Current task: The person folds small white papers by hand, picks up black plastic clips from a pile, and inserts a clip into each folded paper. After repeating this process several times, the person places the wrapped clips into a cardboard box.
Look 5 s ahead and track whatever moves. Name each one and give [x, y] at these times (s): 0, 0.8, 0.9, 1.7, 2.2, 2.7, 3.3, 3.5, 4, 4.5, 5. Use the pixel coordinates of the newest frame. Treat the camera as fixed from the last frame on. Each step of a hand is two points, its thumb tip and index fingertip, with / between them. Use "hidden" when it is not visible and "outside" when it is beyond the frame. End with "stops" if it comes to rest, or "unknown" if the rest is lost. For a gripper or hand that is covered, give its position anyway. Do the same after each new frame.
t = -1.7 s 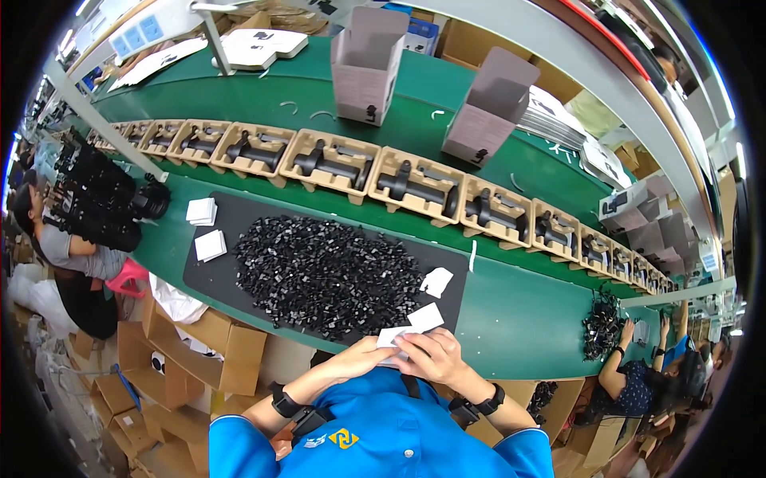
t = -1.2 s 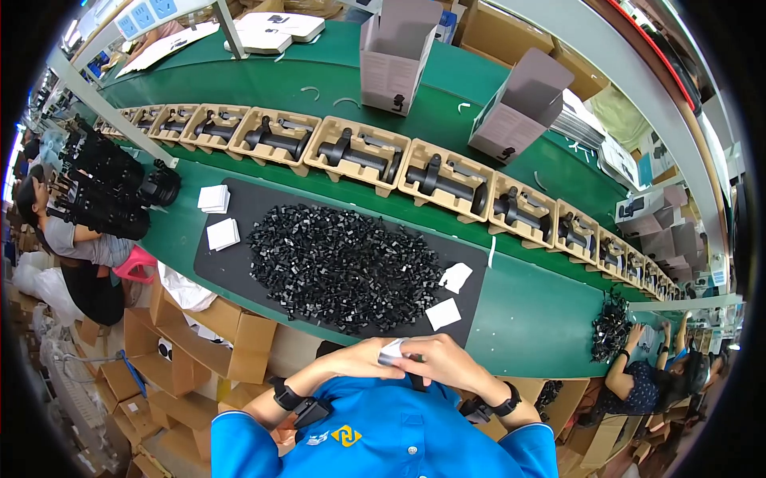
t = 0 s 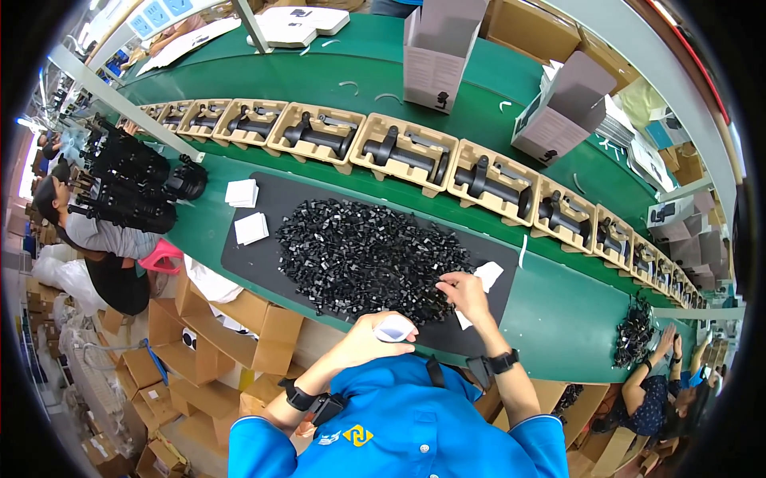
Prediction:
small white paper sleeve: [394, 330] [423, 341] [425, 342] [427, 335] [432, 331] [437, 322] [577, 230] [579, 226] hidden hidden hidden
small white paper sleeve: hidden hidden hidden hidden [418, 295] [438, 292] [387, 247] [380, 245] [401, 284] [372, 297] [329, 311]
left hand: [414, 350]/[415, 335] [424, 361]/[445, 323] [422, 363]/[448, 297] [425, 342]/[429, 279] [425, 320]/[428, 275] [431, 287]/[434, 287] [385, 240]/[394, 251] [377, 238]/[386, 247] [395, 276]/[402, 281] [373, 295]/[388, 295] [340, 332]/[352, 325]
right hand: [440, 285]/[442, 279] [442, 368]/[437, 349] [426, 367]/[435, 357] [444, 353]/[447, 338] [451, 342]/[449, 318] [453, 319]/[453, 317] [578, 233]/[580, 238] [577, 234]/[579, 240] [403, 310]/[432, 258] [372, 314]/[379, 282] [334, 314]/[335, 309]

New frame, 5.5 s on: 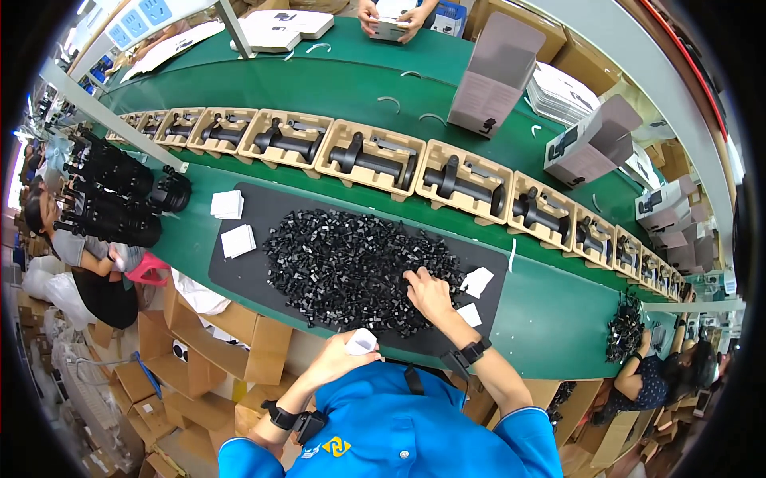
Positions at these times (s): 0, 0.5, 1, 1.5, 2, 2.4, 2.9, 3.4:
small white paper sleeve: [360, 343] [360, 340] [405, 364] [417, 358] [410, 360] [417, 349] [424, 340] [528, 250]
left hand: [378, 357]/[375, 351] [378, 358]/[377, 350] [411, 380]/[415, 362] [404, 371]/[428, 336] [407, 366]/[422, 351] [409, 335]/[428, 336] [427, 342]/[437, 335] [398, 261]/[406, 276]
right hand: [413, 287]/[410, 278] [406, 307]/[408, 294] [430, 384]/[421, 364] [425, 378]/[424, 364] [427, 370]/[429, 355] [444, 359]/[429, 349] [441, 348]/[439, 341] [539, 263]/[540, 266]

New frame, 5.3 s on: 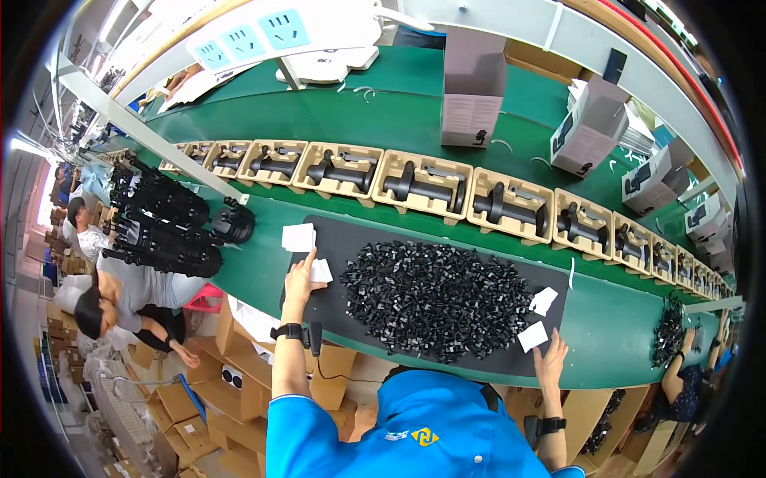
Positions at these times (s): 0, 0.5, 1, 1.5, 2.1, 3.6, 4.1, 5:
stack of white paper sleeves: [318, 271] [297, 269] [305, 267] [263, 287] [297, 318] [301, 303] [306, 305] [257, 311]
left hand: [321, 288]/[314, 248] [301, 279]/[292, 248] [303, 279]/[304, 249] [249, 280]/[256, 262] [304, 313]/[301, 294] [299, 305]/[306, 288] [303, 309]/[309, 292] [265, 305]/[252, 294]
right hand: [538, 351]/[559, 329] [533, 370]/[552, 357] [500, 411]/[518, 403] [488, 394]/[486, 393] [446, 365]/[439, 364] [429, 396]/[424, 397] [418, 382]/[434, 385] [468, 410]/[465, 409]

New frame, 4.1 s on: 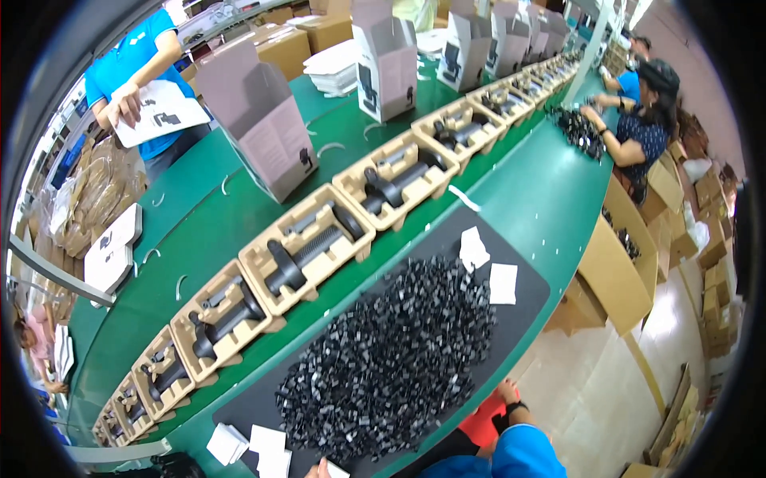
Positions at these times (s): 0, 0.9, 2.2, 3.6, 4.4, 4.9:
small white paper sleeve: [503, 284] [503, 284] [481, 290] hidden hidden hidden
stack of white paper sleeves: [336, 471] outside [445, 341] outside [195, 473] [295, 450]
small white paper sleeve: [267, 440] [267, 440] [267, 440] [267, 440] outside [347, 405]
left hand: [339, 476]/[322, 459] outside [467, 339]/[439, 310] outside [207, 472]/[192, 459] [316, 444]/[284, 418]
right hand: [488, 392]/[500, 378] [557, 353]/[552, 357] [506, 283]/[499, 277] [460, 113]/[455, 102] [462, 246]/[446, 228] [356, 430]/[349, 425]

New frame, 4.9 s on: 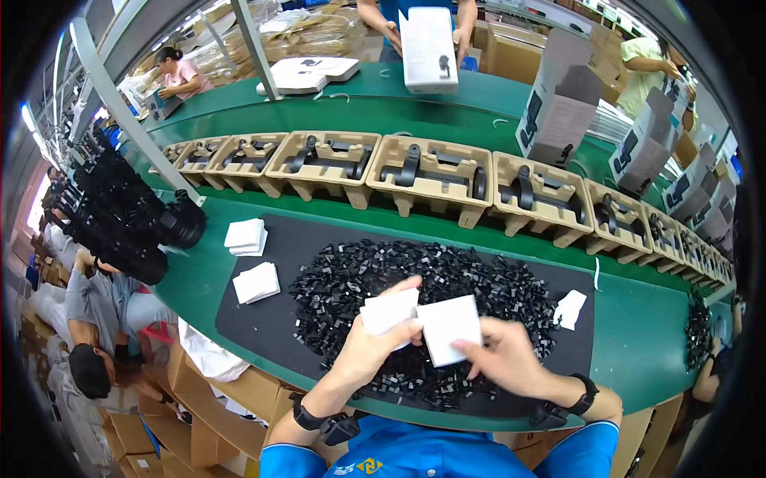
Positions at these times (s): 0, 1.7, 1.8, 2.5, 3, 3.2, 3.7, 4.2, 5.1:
stack of white paper sleeves: [389, 311] [379, 316] [378, 316] [387, 318] [360, 308] [362, 313] [359, 331] [378, 323] [365, 314]
small white paper sleeve: [450, 330] [437, 322] [437, 322] [427, 318] hidden hidden hidden hidden hidden
left hand: [419, 323]/[415, 280] [412, 343]/[359, 266] [410, 343]/[361, 267] [424, 343]/[368, 266] [355, 281]/[374, 265] [357, 281]/[384, 278] [373, 340]/[386, 294] [381, 326]/[395, 288] [366, 331]/[386, 321]
right hand: [458, 347]/[452, 339] [436, 331]/[429, 331] [434, 332]/[428, 331] [422, 341]/[416, 321] [367, 376]/[368, 318] [371, 368]/[383, 303] [362, 355]/[371, 284] [360, 319]/[369, 294] [365, 343]/[368, 318]

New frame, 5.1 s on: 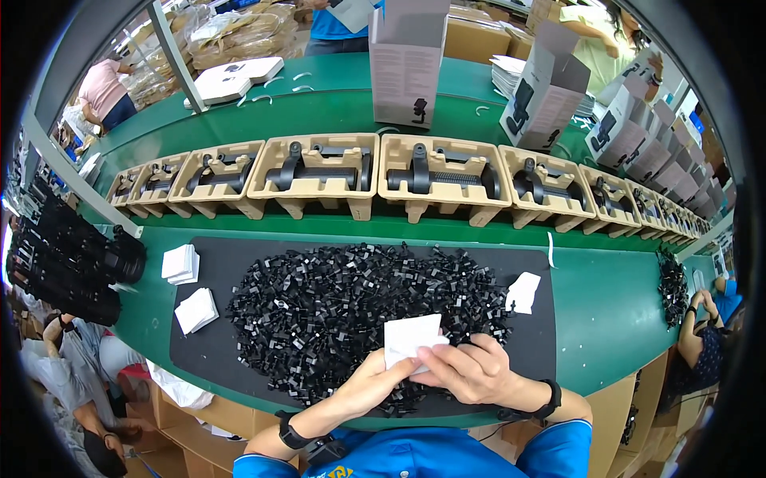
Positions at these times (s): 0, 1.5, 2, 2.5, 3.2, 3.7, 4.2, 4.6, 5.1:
stack of white paper sleeves: [413, 342] [382, 357] [365, 368] [357, 361] [349, 380] [307, 369] [320, 334] [311, 348] [305, 329]
small white paper sleeve: hidden hidden [364, 372] [355, 365] [355, 386] [360, 384] [357, 362] [346, 378] [428, 351]
black plastic clip: hidden [478, 320] [381, 373] [371, 374] hidden hidden hidden hidden hidden
left hand: [416, 358]/[428, 341] [396, 389]/[405, 359] [376, 394]/[397, 353] [371, 391]/[388, 348] [359, 410]/[381, 357] [336, 387]/[326, 322] [334, 359]/[340, 307] [330, 377]/[334, 322] [306, 331]/[317, 323]
right hand: [424, 372]/[431, 349] [482, 336]/[477, 324] [397, 392]/[389, 381] [391, 382]/[372, 361] [381, 408]/[371, 386] [361, 385]/[353, 357] [382, 366]/[352, 351] [353, 380]/[355, 371] [461, 351]/[466, 347]

